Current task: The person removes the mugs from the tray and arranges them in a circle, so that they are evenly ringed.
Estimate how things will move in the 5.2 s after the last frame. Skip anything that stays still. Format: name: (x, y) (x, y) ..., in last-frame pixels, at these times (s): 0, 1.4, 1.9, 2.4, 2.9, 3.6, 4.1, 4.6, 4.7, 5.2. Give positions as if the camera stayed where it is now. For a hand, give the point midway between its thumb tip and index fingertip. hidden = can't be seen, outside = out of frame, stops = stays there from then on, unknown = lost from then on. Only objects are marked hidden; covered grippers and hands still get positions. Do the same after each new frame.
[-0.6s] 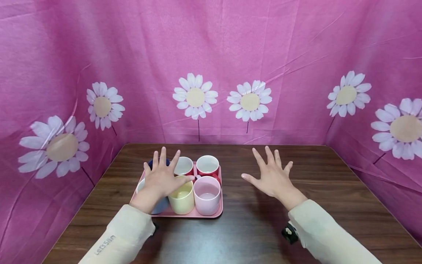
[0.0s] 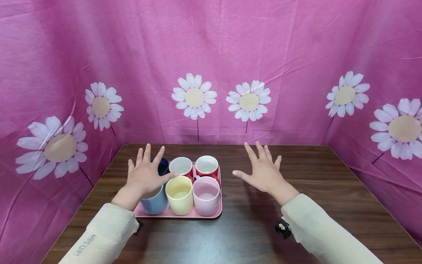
pink mug: (206, 196) (206, 196) (206, 196) (206, 196) (206, 196) (206, 195) (207, 196) (214, 192) (217, 192) (232, 197)
left hand: (172, 160) (131, 163) (125, 171) (129, 183) (133, 189) (136, 195) stops
right hand: (244, 157) (220, 173) (215, 183) (212, 191) (209, 193) (209, 193) (209, 193) (218, 189) (220, 189) (236, 194)

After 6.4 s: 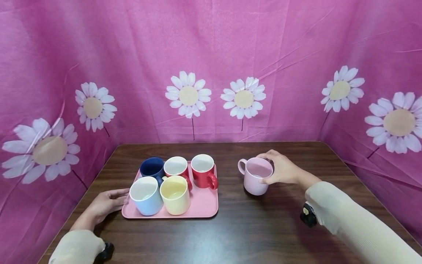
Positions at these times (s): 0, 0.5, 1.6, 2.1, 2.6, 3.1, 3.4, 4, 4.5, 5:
pink mug: (257, 176) (260, 165) (262, 156) stops
right hand: (263, 172) (267, 160) (271, 150) (270, 150) (271, 149) (273, 148) (269, 152) (252, 163) (234, 174) (218, 186)

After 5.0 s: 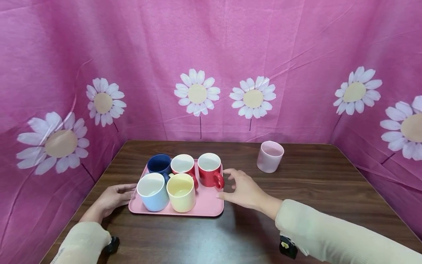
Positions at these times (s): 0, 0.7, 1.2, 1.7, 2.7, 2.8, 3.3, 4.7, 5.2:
yellow mug: (181, 192) (181, 192) (181, 192) (180, 193) (181, 193) (180, 193) (183, 193) (223, 208) (251, 204)
right hand: (224, 186) (200, 193) (189, 189) (183, 189) (180, 190) (181, 190) (185, 191) (227, 209) (257, 203)

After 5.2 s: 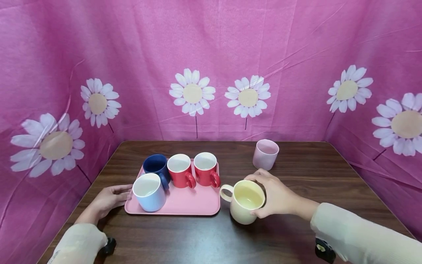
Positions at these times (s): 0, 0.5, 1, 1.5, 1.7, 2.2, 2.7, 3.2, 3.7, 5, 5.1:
yellow mug: (247, 202) (270, 196) (287, 187) (297, 179) (298, 175) (296, 168) (293, 165) (290, 163) stops
right hand: (252, 201) (277, 195) (295, 185) (306, 175) (308, 171) (307, 163) (303, 160) (300, 158) (298, 157) (305, 140) (304, 138)

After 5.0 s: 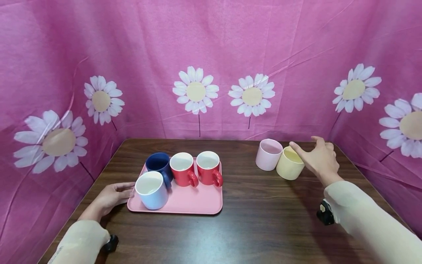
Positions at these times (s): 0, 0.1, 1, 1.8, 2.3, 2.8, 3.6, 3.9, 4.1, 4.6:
right hand: (310, 140) (309, 139) (256, 148) (212, 165) (192, 176) (172, 185) (156, 187) stops

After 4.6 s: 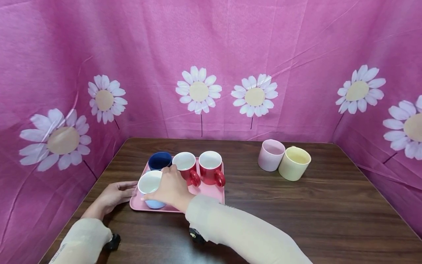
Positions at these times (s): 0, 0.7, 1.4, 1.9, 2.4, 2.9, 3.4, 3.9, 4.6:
light blue mug: (153, 189) (153, 190) (154, 185) (171, 166) (201, 151) (226, 146) (243, 146) (250, 157) (253, 165)
right hand: (156, 186) (156, 187) (156, 182) (172, 161) (203, 145) (230, 138) (249, 139) (256, 153) (259, 159)

